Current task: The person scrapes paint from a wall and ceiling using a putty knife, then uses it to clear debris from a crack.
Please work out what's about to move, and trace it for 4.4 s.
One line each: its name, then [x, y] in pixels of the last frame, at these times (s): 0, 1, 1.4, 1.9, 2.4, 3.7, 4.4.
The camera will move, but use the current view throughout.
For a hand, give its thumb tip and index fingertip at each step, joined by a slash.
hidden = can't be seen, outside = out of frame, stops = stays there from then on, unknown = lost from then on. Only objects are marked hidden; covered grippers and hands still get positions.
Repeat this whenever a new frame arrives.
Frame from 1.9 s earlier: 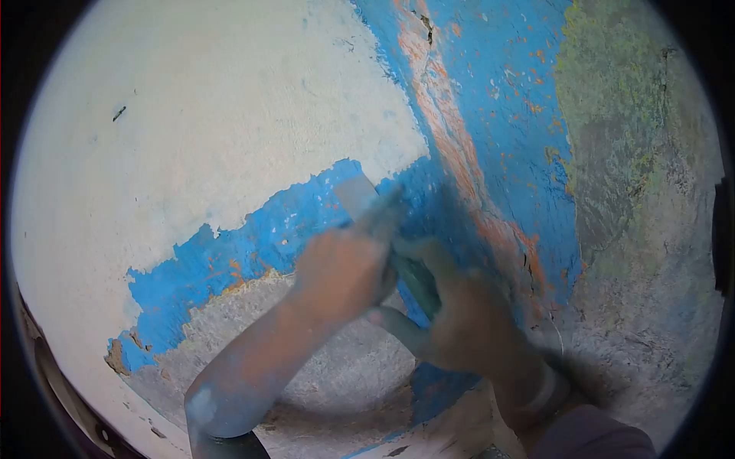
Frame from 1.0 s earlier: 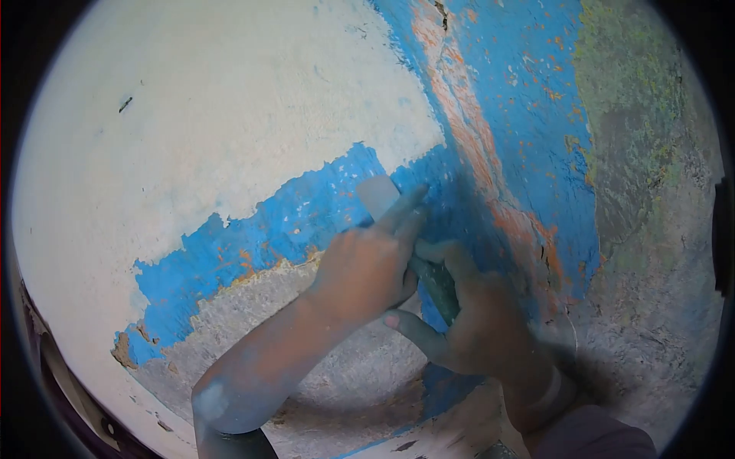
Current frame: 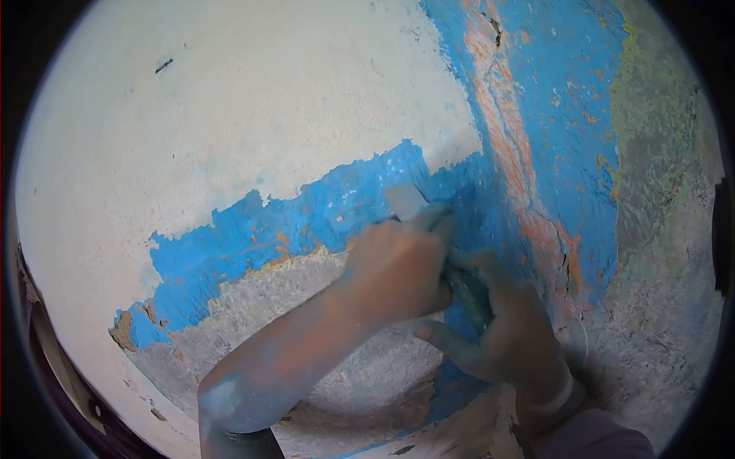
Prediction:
putty knife with green handle: [444, 256] [449, 253] [446, 253] [446, 233] [443, 246] [441, 334] [417, 431]
left hand: [431, 269]/[439, 219] [433, 261]/[445, 215] [440, 265]/[442, 230] [437, 240]/[441, 204] [435, 259]/[440, 231] [422, 331]/[433, 306] [415, 444]/[422, 435]
right hand: [423, 327]/[459, 260] [433, 320]/[461, 260] [426, 330]/[456, 265] [422, 302]/[457, 236] [420, 325]/[455, 257] [448, 388]/[463, 336] [422, 444]/[409, 448]

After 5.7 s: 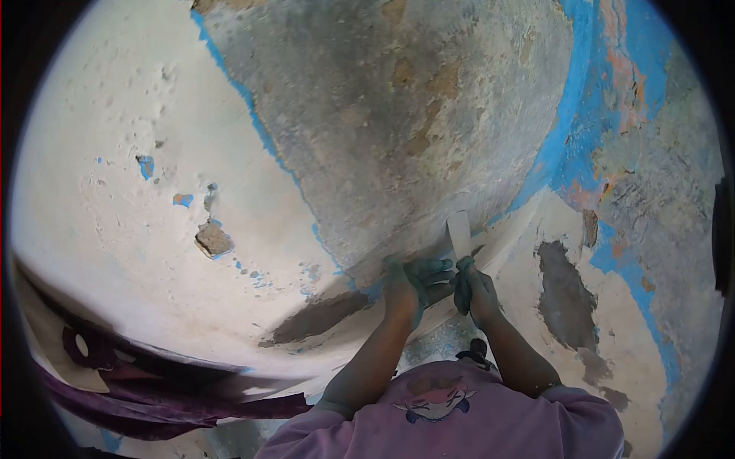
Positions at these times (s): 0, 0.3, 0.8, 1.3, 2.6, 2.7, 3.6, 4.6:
putty knife with green handle: [464, 262] [469, 245] [500, 238] [529, 202] [536, 182] [547, 156] [600, 155] [616, 331]
left hand: [382, 254]/[438, 263] [395, 257]/[441, 273] [442, 245]/[478, 264] [497, 209]/[521, 231] [530, 203]/[531, 214] [543, 192]/[543, 202] [597, 184]/[594, 176] [613, 334]/[611, 338]
right hand: [473, 263]/[453, 280] [481, 249]/[459, 261] [512, 240]/[493, 241] [543, 199]/[525, 209] [540, 186]/[533, 180] [554, 162]/[549, 147] [612, 177]/[613, 148] [620, 330]/[611, 329]

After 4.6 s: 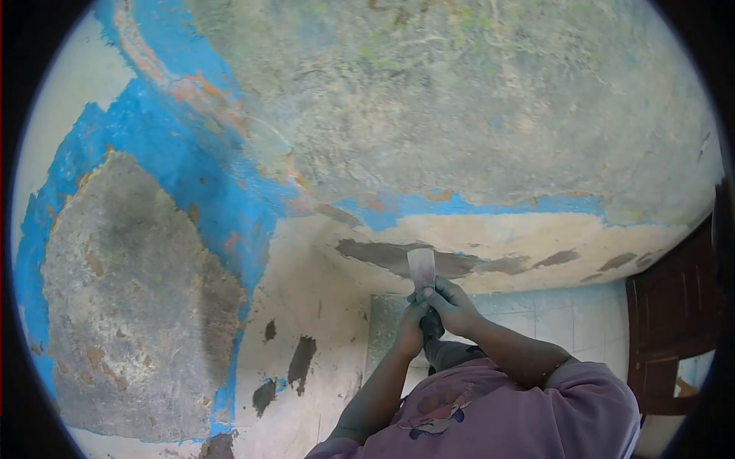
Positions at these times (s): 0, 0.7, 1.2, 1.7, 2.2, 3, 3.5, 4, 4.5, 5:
putty knife with green handle: [426, 291] [582, 273] [616, 262] [619, 264] [637, 247] [640, 233] [639, 238] [642, 235] [643, 237] [637, 238]
left hand: [422, 299]/[433, 296] [580, 277]/[584, 287] [611, 260]/[613, 272] [619, 265]/[619, 277] [636, 246]/[630, 256] [637, 234]/[632, 241] [637, 239]/[631, 239] [640, 240]/[631, 243] [639, 236]/[636, 243] [629, 245]/[623, 248]
right hand: [426, 291]/[417, 295] [585, 268]/[574, 277] [620, 247]/[611, 255] [622, 252]/[612, 254] [643, 243]/[639, 238] [651, 228]/[647, 227] stops

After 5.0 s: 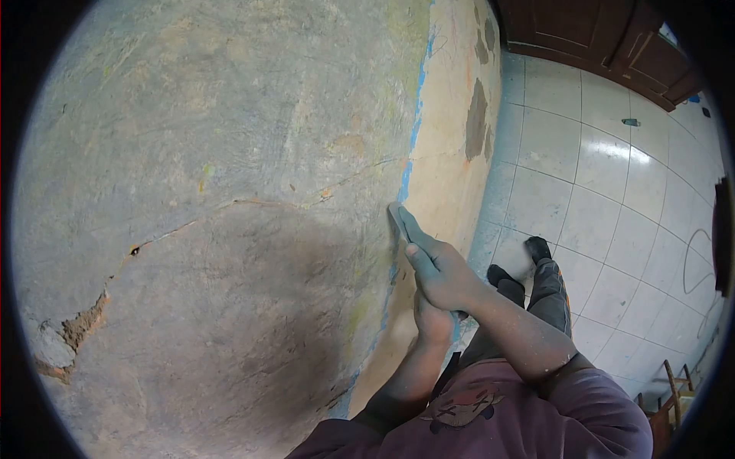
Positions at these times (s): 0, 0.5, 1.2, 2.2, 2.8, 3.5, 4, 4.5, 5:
putty knife with green handle: [419, 262] [421, 263] [409, 260] [433, 273] [426, 257] [425, 238] [425, 257] [428, 258] [421, 260]
left hand: [428, 283]/[435, 265] [431, 281]/[428, 259] [408, 286]/[419, 285] [427, 269]/[459, 265] [419, 256]/[442, 266] [414, 236]/[436, 250] [419, 255]/[444, 263] [419, 255]/[443, 268] [415, 254]/[436, 267]
right hand: [410, 249]/[403, 231] [412, 250]/[407, 213] [393, 264]/[407, 248] [436, 282]/[429, 307] [430, 277]/[434, 280] [432, 254]/[432, 252] [433, 277]/[437, 285] [435, 278]/[435, 273] [428, 278]/[427, 268]

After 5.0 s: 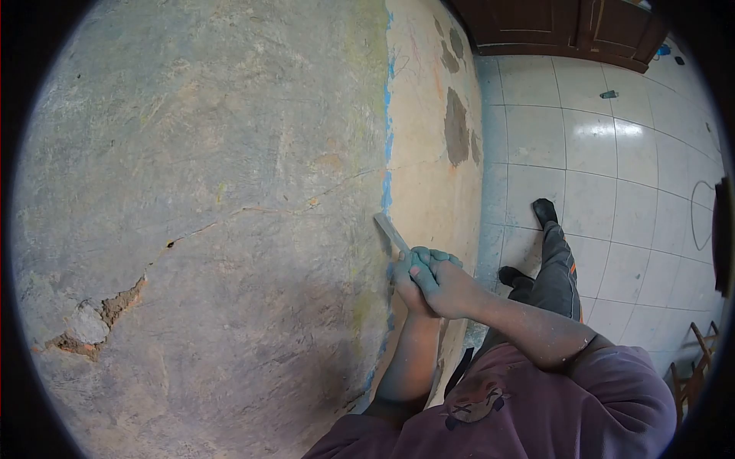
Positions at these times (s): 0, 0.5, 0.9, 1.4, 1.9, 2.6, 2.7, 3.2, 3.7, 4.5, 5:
putty knife with green handle: [410, 255] [409, 255] [409, 246] [407, 243] [408, 244] [410, 225] [413, 237] [411, 220] [411, 234] [414, 221] [409, 202]
left hand: [404, 251]/[424, 259] [411, 245]/[432, 255] [400, 247]/[425, 255] [401, 248]/[426, 253] [397, 244]/[422, 252] [402, 226]/[425, 237] [403, 232]/[417, 241] [402, 225]/[426, 232] [404, 232]/[427, 241] [403, 225]/[420, 200] [401, 209]/[426, 213]
right hand: [416, 268]/[418, 262] [415, 271]/[415, 261] [414, 262]/[415, 260] [415, 258]/[416, 254] [415, 257]/[416, 252] [417, 245]/[417, 244] [423, 246]/[420, 243] [417, 234]/[419, 239] [419, 246]/[422, 248] [423, 242]/[424, 232] [414, 220]/[417, 212]

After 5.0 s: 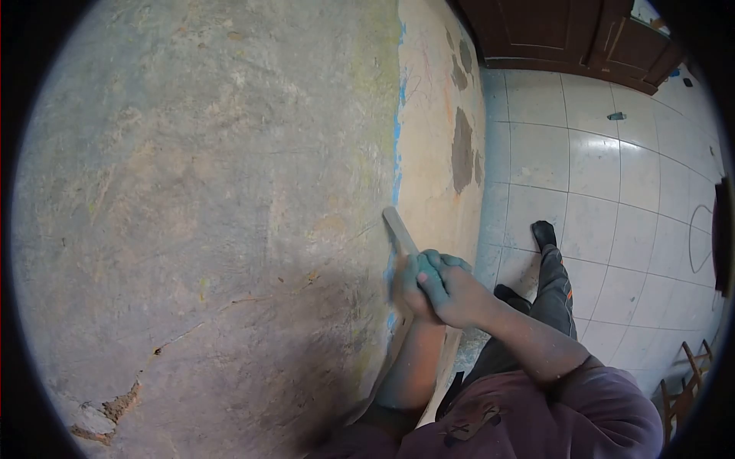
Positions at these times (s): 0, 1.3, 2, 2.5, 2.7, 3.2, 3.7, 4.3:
putty knife with green handle: [417, 256] [429, 220] [430, 217] [427, 165] [423, 160] [453, 133] [429, 25] outside
left hand: [407, 264]/[434, 270] [417, 215]/[441, 221] [423, 219]/[447, 226] [418, 179]/[443, 187] [420, 146]/[446, 153] [449, 126]/[464, 132] [441, 29]/[445, 33] outside/[421, 1]
right hand: [422, 279]/[424, 265] [440, 235]/[441, 231] [438, 225]/[440, 228] [435, 179]/[434, 184] [432, 177]/[432, 175] [462, 134]/[457, 149] [433, 24]/[430, 30] outside

